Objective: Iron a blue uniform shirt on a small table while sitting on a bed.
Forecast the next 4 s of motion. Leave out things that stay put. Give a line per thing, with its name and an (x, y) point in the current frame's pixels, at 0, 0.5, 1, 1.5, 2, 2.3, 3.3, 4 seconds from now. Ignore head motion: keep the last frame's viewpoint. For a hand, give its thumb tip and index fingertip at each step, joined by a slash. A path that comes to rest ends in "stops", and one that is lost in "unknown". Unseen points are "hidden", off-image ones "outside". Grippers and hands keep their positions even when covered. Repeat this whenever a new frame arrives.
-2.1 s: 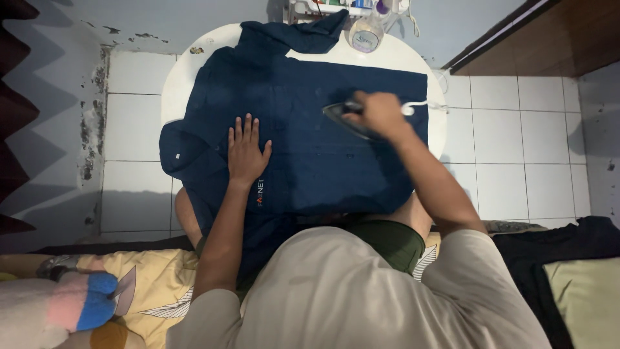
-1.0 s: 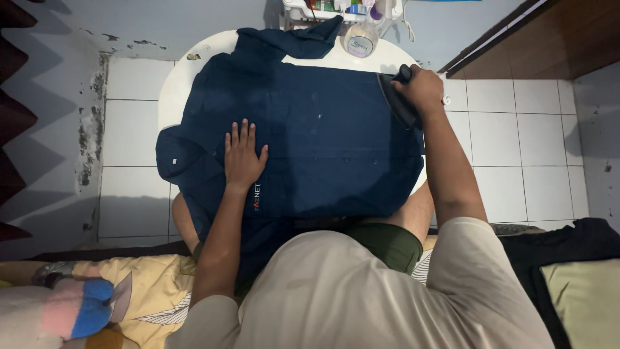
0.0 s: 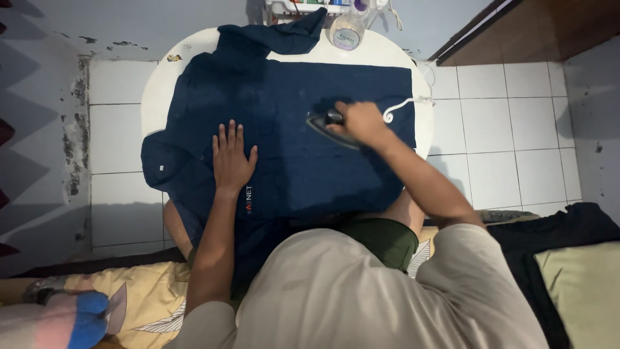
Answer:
black clothes iron: (336, 127) (391, 119) (278, 118) (291, 109) (272, 105) (234, 114) (317, 102) (251, 124)
left hand: (254, 146)/(237, 125) (253, 147)/(236, 126) (238, 150)/(219, 133) (235, 151)/(218, 134) (230, 150)/(212, 136) (226, 152)/(210, 138) (224, 151)/(210, 138) (226, 158)/(209, 145)
right hand: (330, 124)/(344, 110) (380, 116)/(399, 103) (271, 117)/(279, 97) (284, 107)/(290, 85) (263, 101)/(273, 81) (223, 111)/(232, 93) (308, 99)/(319, 81) (238, 116)/(249, 95)

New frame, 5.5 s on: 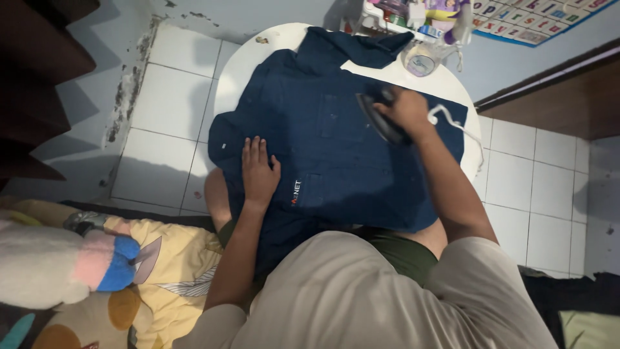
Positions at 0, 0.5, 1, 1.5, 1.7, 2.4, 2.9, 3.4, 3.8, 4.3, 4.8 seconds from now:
black clothes iron: (383, 115) (440, 138) (468, 136) (512, 130) (539, 124) (537, 132) (590, 165) (589, 163) (541, 137) (528, 134) (526, 142)
blue uniform shirt: (329, 150) (329, 150) (329, 150) (329, 150) (329, 150) (329, 150) (329, 150) (333, 136) (328, 140) (326, 140) (319, 145)
left hand: (271, 156)/(261, 140) (288, 143)/(278, 123) (298, 120)/(285, 98) (296, 119)/(283, 95) (294, 115)/(282, 91) (286, 106)/(275, 84) (373, 150)/(374, 126) (385, 128)/(387, 104) (371, 149)/(373, 124) (291, 118)/(281, 94) (260, 118)/(233, 89)
right hand: (375, 108)/(390, 94) (416, 131)/(433, 120) (437, 129)/(453, 122) (484, 118)/(499, 117) (519, 124)/(523, 121) (502, 140)/(512, 138) (548, 177)/(567, 174) (547, 184)/(566, 181) (501, 150)/(514, 148) (486, 145)/(497, 144) (470, 177)/(477, 175)

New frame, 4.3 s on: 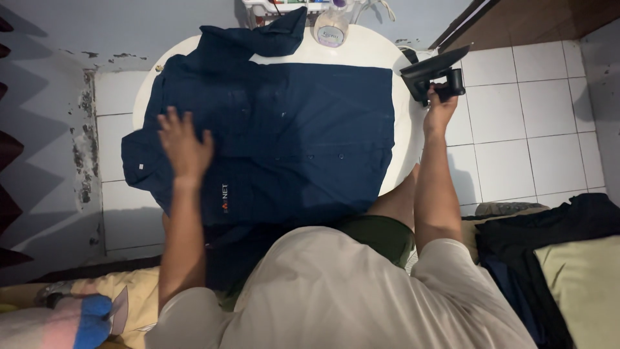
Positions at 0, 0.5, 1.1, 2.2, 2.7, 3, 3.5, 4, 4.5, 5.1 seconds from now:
blue uniform shirt: (256, 141) (254, 147) (262, 148) (255, 143) (244, 171) (247, 215) (250, 154) (257, 151) (257, 150) (260, 143)
left hand: (208, 132)/(188, 111) (178, 142)/(142, 123) (169, 163)/(147, 122) (8, 182)/(27, 151) unknown
right hand: (430, 89)/(441, 84) (426, 127)/(433, 123) (375, 143)/(380, 124) (511, 94)/(512, 92) (563, 125)/(564, 125) (490, 152)/(489, 154) (363, 135)/(365, 120) (342, 210)/(351, 187) (378, 185)/(385, 181) (397, 89)/(398, 87)

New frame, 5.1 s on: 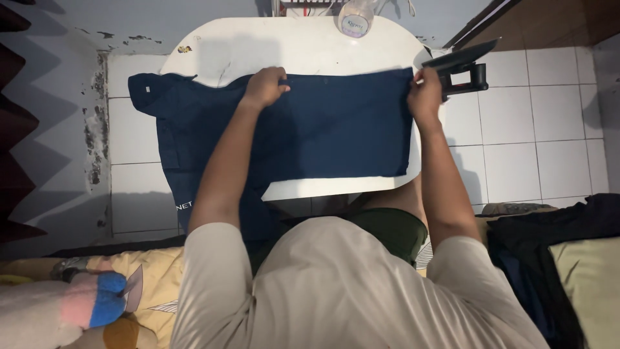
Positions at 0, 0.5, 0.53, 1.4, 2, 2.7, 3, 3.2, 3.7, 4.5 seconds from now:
black clothes iron: (457, 70) (457, 70) (457, 70) (457, 70) (362, 102) (350, 135) (304, 153) (323, 135) (327, 156) (344, 147)
left hand: (290, 91)/(284, 82) (228, 110)/(223, 89) (225, 111)/(219, 90) (243, 152)/(234, 130) (237, 144)/(228, 124) stops
right hand: (416, 83)/(418, 80) (354, 148)/(361, 124) (354, 149)/(361, 124) (458, 95)/(498, 92) (363, 109)/(380, 94) (346, 131)/(360, 117) (300, 151)/(314, 137) (320, 129)/(333, 113) (324, 153)/(337, 138) (340, 142)/(355, 129)

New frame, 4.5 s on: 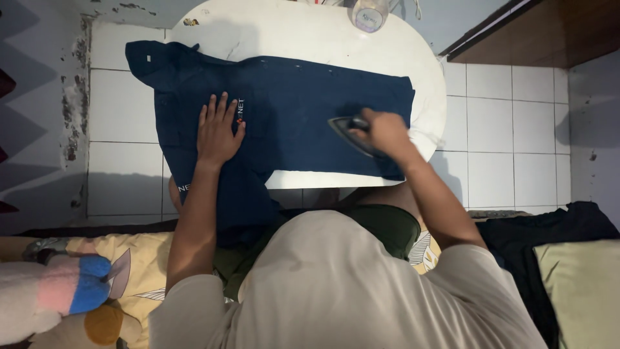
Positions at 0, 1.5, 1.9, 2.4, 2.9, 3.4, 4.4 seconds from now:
black clothes iron: (356, 134) (342, 122) (355, 141) (400, 110) (432, 89) (546, 88) (341, 124)
blue uniform shirt: (274, 118) (274, 118) (274, 118) (274, 118) (277, 118) (275, 113) (304, 110)
left hand: (242, 122)/(233, 100) (233, 124)/(223, 101) (281, 149)/(274, 127) (334, 181)/(340, 167) (387, 152)/(387, 151) (412, 94)/(413, 81) (261, 126)/(248, 104)
right hand: (351, 130)/(366, 118) (339, 123)/(348, 104) (351, 141)/(364, 129) (393, 102)/(407, 91) (430, 81)/(445, 73) (549, 78)/(571, 87) (339, 125)/(349, 110)

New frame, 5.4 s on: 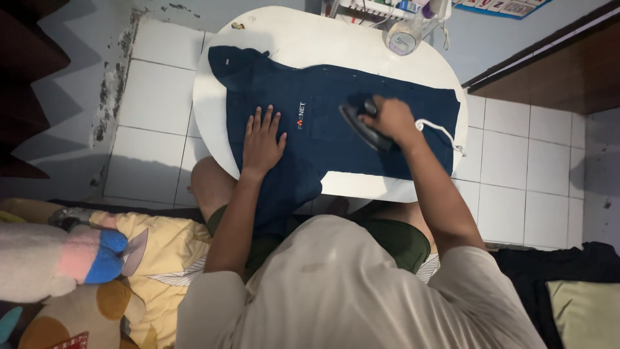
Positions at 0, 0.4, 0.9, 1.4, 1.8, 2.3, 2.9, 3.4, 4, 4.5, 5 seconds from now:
black clothes iron: (365, 123) (350, 106) (368, 143) (345, 108) (390, 153) (351, 154) (371, 155) (403, 141) (405, 156) (426, 121) (425, 143)
right hand: (360, 119)/(375, 107) (345, 96)/(361, 87) (362, 131)/(378, 121) (342, 99)/(357, 90) (384, 152)/(397, 138) (350, 156)/(359, 142) (369, 158)/(379, 145) (399, 137)/(412, 125) (402, 143)/(419, 138) (426, 103)/(444, 103) (430, 121)/(449, 123)

